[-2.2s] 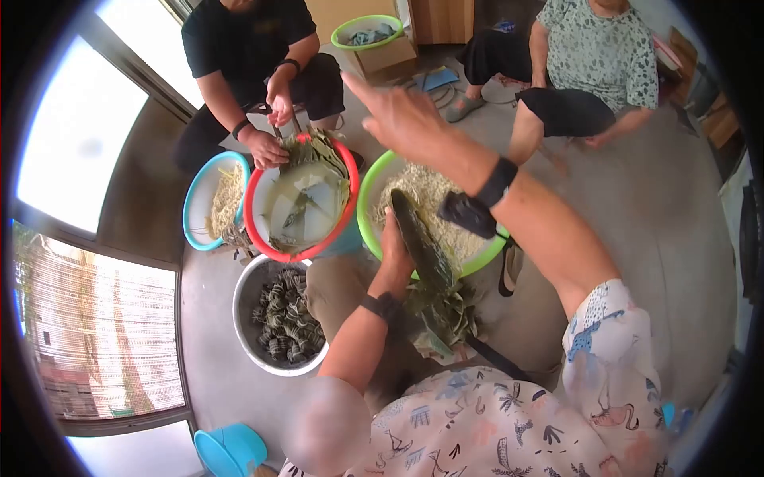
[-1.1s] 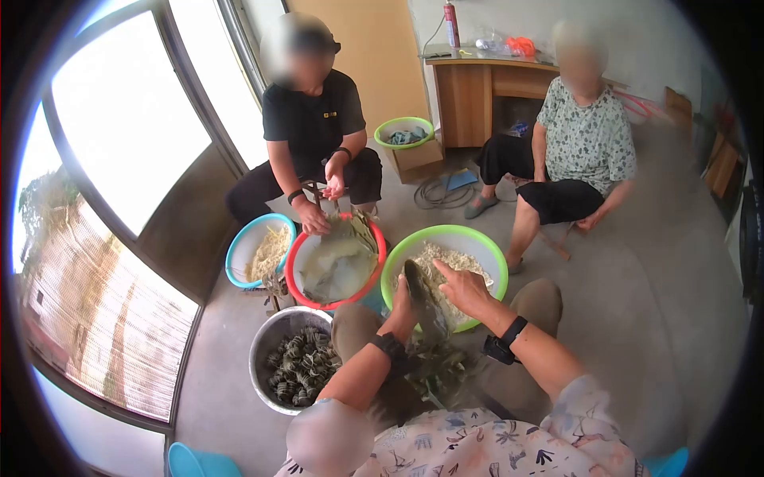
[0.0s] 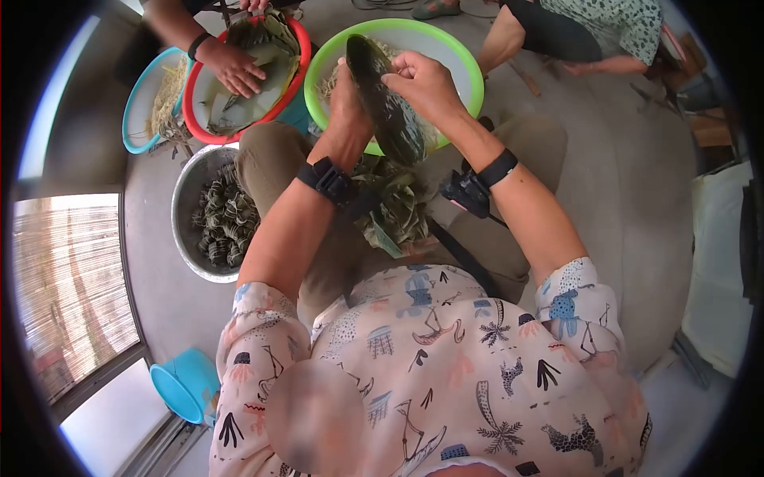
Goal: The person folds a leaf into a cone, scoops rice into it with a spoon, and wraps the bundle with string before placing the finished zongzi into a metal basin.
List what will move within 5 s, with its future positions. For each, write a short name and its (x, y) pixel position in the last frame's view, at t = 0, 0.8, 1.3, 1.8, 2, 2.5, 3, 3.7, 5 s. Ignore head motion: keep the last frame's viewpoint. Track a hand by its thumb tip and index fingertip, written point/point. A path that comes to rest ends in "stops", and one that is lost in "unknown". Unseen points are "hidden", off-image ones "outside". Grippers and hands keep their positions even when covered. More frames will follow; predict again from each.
green bamboo leaf wrapper: (384, 100) (367, 110) (363, 115) (359, 122) (359, 123) (353, 121) (351, 123) (369, 122) (343, 126)
white plastic spoon: (446, 87) (442, 90) (447, 90) (423, 96) (431, 66) (415, 82) (420, 94) hidden (423, 103)
left hand: (339, 60)/(374, 58) (329, 66)/(360, 65) (339, 65)/(359, 69) (328, 75)/(352, 78) (325, 78)/(351, 80) (326, 77)/(346, 79) (313, 83)/(338, 84) (346, 74)/(360, 74) (302, 87)/(329, 82)
right hand: (384, 80)/(393, 71) (438, 67)/(437, 66) (456, 92)/(451, 91) (441, 97)/(441, 97) (452, 76)/(451, 76) (439, 88)/(438, 90) (439, 103)/(439, 105) (455, 98)/(455, 99) (440, 95)/(436, 95)

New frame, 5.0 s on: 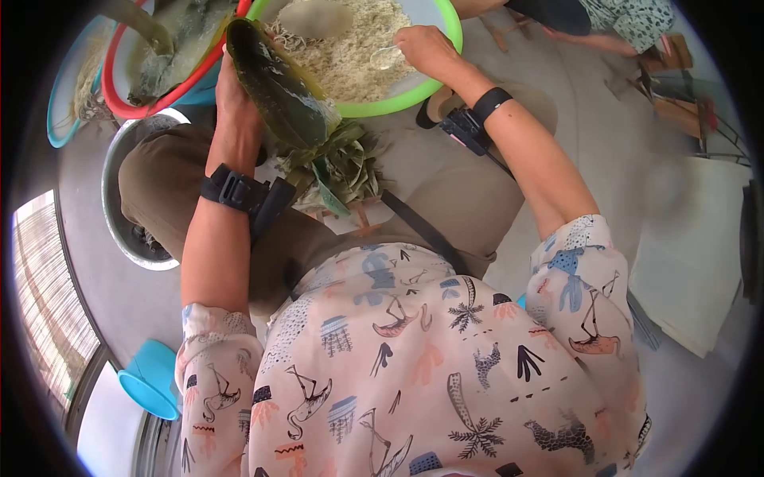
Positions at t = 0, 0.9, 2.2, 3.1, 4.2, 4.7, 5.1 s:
green bamboo leaf wrapper: (279, 86) (285, 72) (280, 81) (297, 70) (299, 51) (275, 76) (276, 76)
white plastic spoon: (386, 56) (353, 43) (384, 48) (351, 28) outside (376, 62) (358, 50)
left hand: (227, 40)/(264, 31) (227, 40)/(269, 23) (231, 41)/(267, 29) (236, 37)/(270, 27) (245, 18)/(286, 3) (216, 38)/(249, 24) (215, 42)/(250, 29)
right hand: (406, 46)/(399, 46) (387, 36)/(372, 38) (408, 43)/(405, 45) (388, 21)/(373, 25) outside (379, 41)/(379, 43) (377, 40)/(367, 43)

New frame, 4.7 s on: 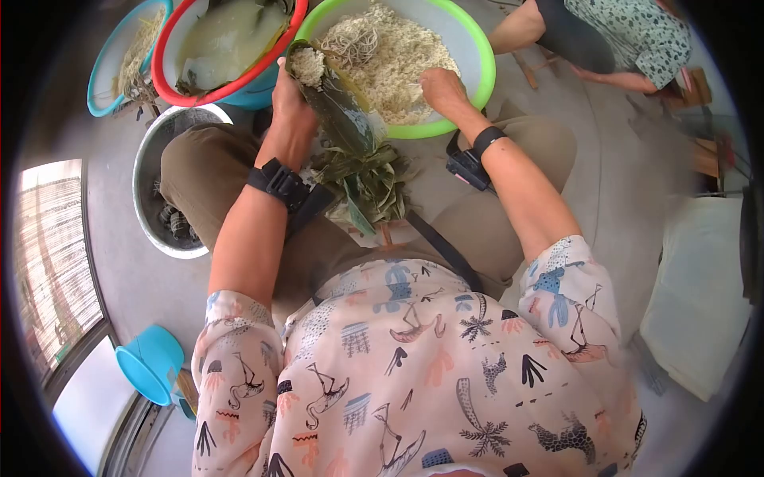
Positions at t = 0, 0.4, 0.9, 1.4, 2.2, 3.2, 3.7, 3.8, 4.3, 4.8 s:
green bamboo leaf wrapper: (332, 100) (334, 101) (365, 92) (368, 89) (368, 89) (347, 88) (332, 104) (333, 104) (347, 94) (357, 100)
white plastic spoon: (419, 99) (405, 87) (352, 38) (356, 35) (366, 32) (402, 46) (404, 96) (399, 95) (398, 90) (393, 93)
left hand: (283, 55)/(314, 49) (282, 59)/(315, 54) (318, 45)/(353, 40) (321, 43)/(357, 37) (329, 36)/(357, 32) (298, 44)/(329, 43) (297, 45)/(323, 44) (304, 41)/(327, 40) (324, 35)/(347, 39) (320, 38)/(355, 45)
right hand: (424, 80)/(423, 82) (423, 81)/(414, 82) (380, 38)/(373, 32) (398, 33)/(384, 32) (399, 36)/(392, 28) (423, 44)/(419, 46) (419, 99)/(416, 100) (417, 99)/(416, 100) (416, 98)/(415, 99) (412, 94)/(408, 94)

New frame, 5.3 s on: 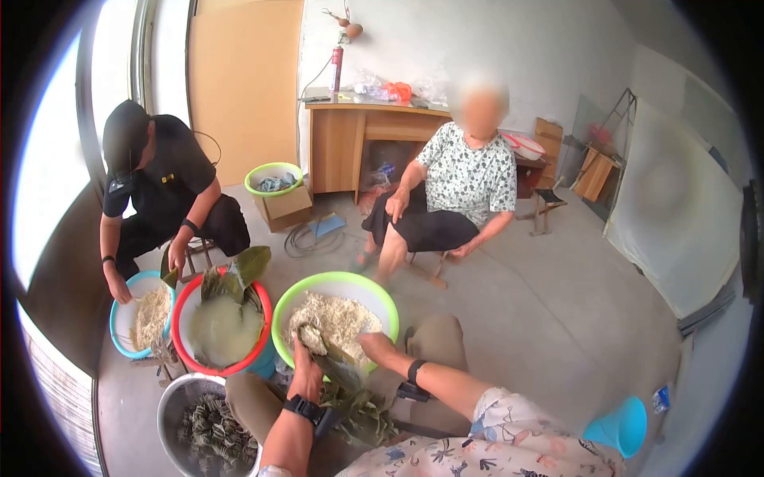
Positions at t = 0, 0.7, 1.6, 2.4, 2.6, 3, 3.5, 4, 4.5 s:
green bamboo leaf wrapper: (328, 357) (306, 354) (300, 356) (333, 351) stops
white plastic spoon: (356, 348) (358, 348) (340, 362) (324, 325) (323, 334) (322, 323) (332, 339) (329, 333) (338, 314)
left hand: (292, 331)/(310, 323) (277, 324)/(293, 320) (261, 332)/(284, 325) (296, 329)/(314, 320) (299, 329)/(318, 321) (298, 327)/(318, 320) (299, 325)/(317, 320) (304, 327)/(325, 321) (309, 324)/(326, 325)
right hand: (364, 342)/(364, 345) (370, 342)/(368, 344) (352, 351)/(348, 354) (342, 323)/(336, 318) (344, 328)/(338, 328) (344, 320)/(336, 319) (352, 329)/(346, 326) (347, 325)/(341, 324) (357, 312)/(352, 310)

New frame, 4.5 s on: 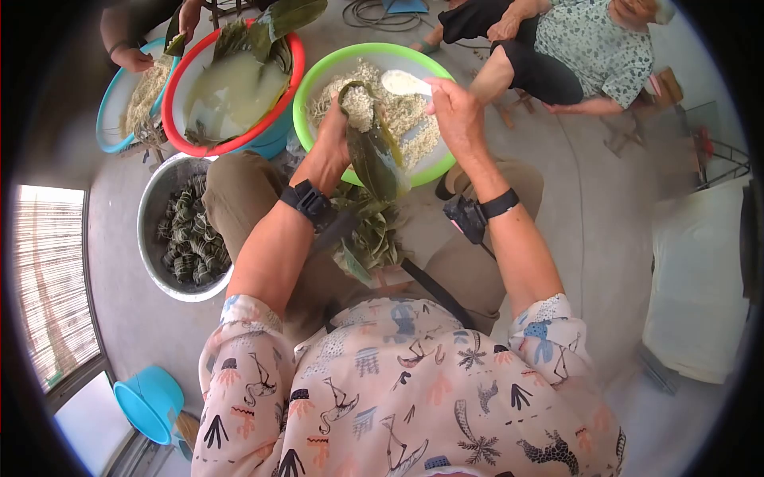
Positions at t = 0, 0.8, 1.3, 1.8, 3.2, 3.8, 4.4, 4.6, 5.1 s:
green bamboo leaf wrapper: (369, 141) (369, 140) (389, 101) (401, 85) (384, 86) (387, 73) (396, 71) (398, 71) (415, 64)
white plastic spoon: (405, 83) (411, 130) (414, 152) stops
left hand: (350, 87)/(375, 95) (336, 85)/(372, 88) (362, 84)/(384, 82) (387, 86)/(401, 84) (369, 72)/(400, 77) (380, 77)/(399, 85) (384, 77)/(401, 84) (387, 78)/(402, 84) (411, 74)/(400, 63)
right hand: (435, 92)/(426, 88) (393, 135)/(375, 128) (394, 107)/(397, 97) (403, 89)/(414, 97) (396, 93)/(401, 82) (399, 93)/(403, 78) (404, 92)/(402, 79) (406, 90)/(403, 78) (423, 79)/(412, 70)

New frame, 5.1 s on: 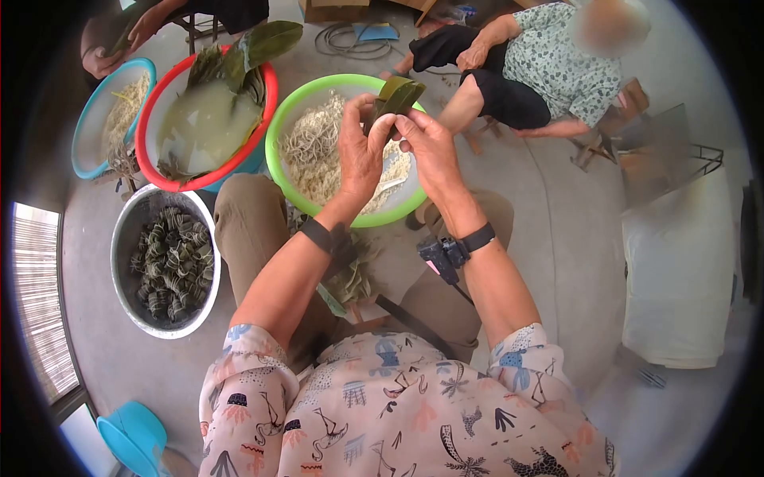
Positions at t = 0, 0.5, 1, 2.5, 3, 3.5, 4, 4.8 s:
green bamboo leaf wrapper: (393, 104) (394, 107) (389, 122) (403, 136) (393, 138) (388, 156) (389, 149) (372, 142)
left hand: (390, 115)/(378, 103) (387, 119)/(380, 115) (374, 130)/(371, 127) (394, 135)/(382, 140) (381, 132)/(377, 143) (380, 134)/(390, 146) (378, 126)/(394, 138) (355, 120)/(375, 128)
right hand: (401, 119)/(389, 110) (400, 120)/(391, 112) (396, 128)/(388, 121) (406, 134)/(398, 132) (420, 133)/(408, 133) (416, 137)/(406, 126) (409, 142)/(404, 130) (393, 145)/(390, 129)

